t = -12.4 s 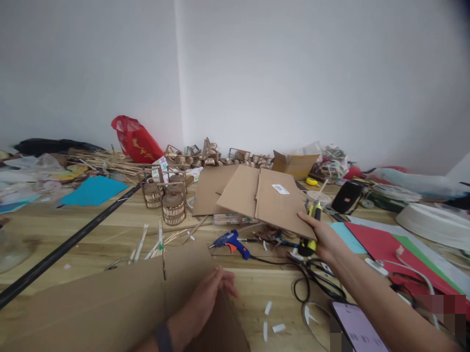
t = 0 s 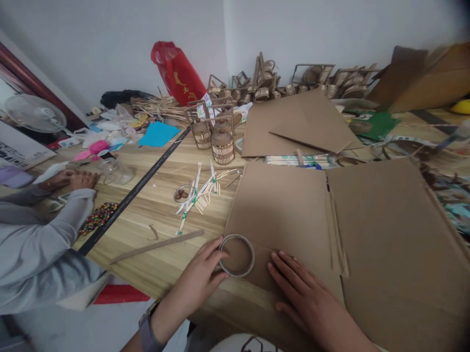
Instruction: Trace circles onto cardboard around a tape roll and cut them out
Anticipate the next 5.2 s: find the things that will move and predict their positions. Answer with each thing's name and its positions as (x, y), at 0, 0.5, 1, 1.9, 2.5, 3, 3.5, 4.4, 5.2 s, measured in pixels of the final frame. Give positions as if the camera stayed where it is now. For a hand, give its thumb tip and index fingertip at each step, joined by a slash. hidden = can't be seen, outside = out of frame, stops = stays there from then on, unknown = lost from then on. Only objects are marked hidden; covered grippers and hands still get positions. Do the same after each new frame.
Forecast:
flattened cardboard piece with seam and white label: (332, 238) (332, 238) (288, 244) (244, 251) (243, 245) stops
thin tape roll: (236, 255) (232, 260) (233, 261) (317, 311) (332, 323) (336, 325) (342, 326) stops
left hand: (220, 274)/(228, 262) (233, 277)/(238, 244) (235, 277)/(240, 240) outside/(313, 283) outside/(330, 292) outside/(331, 294) outside/(334, 294) outside/(333, 294) outside/(333, 296)
right hand: (279, 290)/(268, 265) (351, 291)/(335, 266) unknown

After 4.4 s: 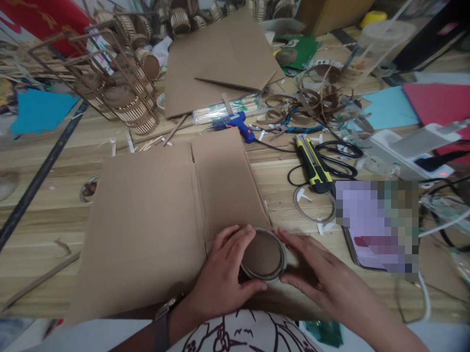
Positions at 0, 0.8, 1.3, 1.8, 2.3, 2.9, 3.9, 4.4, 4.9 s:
left hand: (265, 286)/(255, 233) (263, 285)/(255, 235) (262, 283)/(256, 235) (259, 281)/(256, 235) (255, 280)/(258, 236) (256, 280)/(259, 236) (277, 285)/(263, 231) (263, 256)/(266, 228) (267, 264)/(264, 227)
right hand: (284, 266)/(275, 233) (286, 267)/(274, 234) (286, 268)/(276, 234) (282, 270)/(271, 229) (283, 267)/(273, 228) (283, 266)/(276, 228) (285, 181)/(271, 179) (253, 135)/(256, 133) (273, 119)/(284, 121)

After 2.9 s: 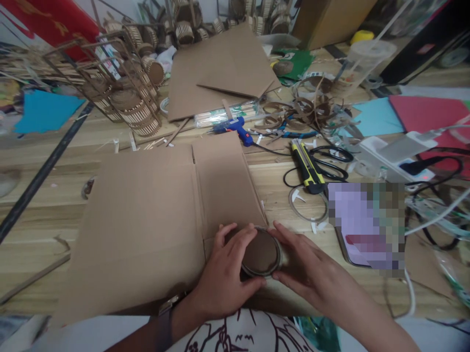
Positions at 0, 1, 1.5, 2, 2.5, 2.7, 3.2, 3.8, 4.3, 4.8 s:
black pen with clear barrel: hidden hidden hidden hidden (315, 153) (313, 233) (331, 249) (334, 258) (310, 252) (316, 260)
left hand: (253, 278)/(256, 233) (273, 282)/(260, 230) (259, 254)/(262, 227) (263, 262)/(260, 226) (273, 284)/(258, 229) (272, 282)/(255, 227) (263, 280)/(250, 226) stops
right hand: (279, 263)/(271, 225) (281, 182)/(268, 180) (251, 139)/(254, 137) (270, 124)/(280, 127) (293, 188)/(294, 196) (282, 231)/(289, 238) (279, 235)/(288, 240) (278, 238)/(278, 244) (269, 240)/(262, 241) (272, 239)/(267, 241)

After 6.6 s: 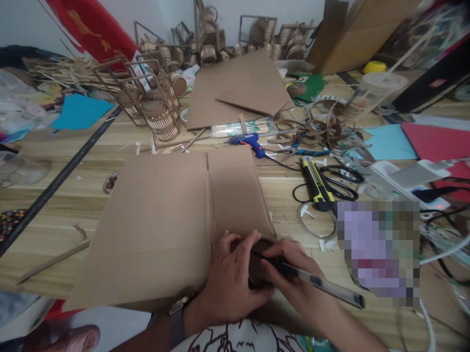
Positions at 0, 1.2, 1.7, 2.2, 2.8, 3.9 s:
black pen with clear barrel: (305, 277) (310, 277) (310, 287) (306, 283) (306, 269) (327, 249)
right hand: (267, 258)/(265, 263) (271, 264)/(269, 269) (274, 282)/(274, 287) (268, 280)/(271, 285) (273, 274)/(272, 281) (285, 247)/(285, 255)

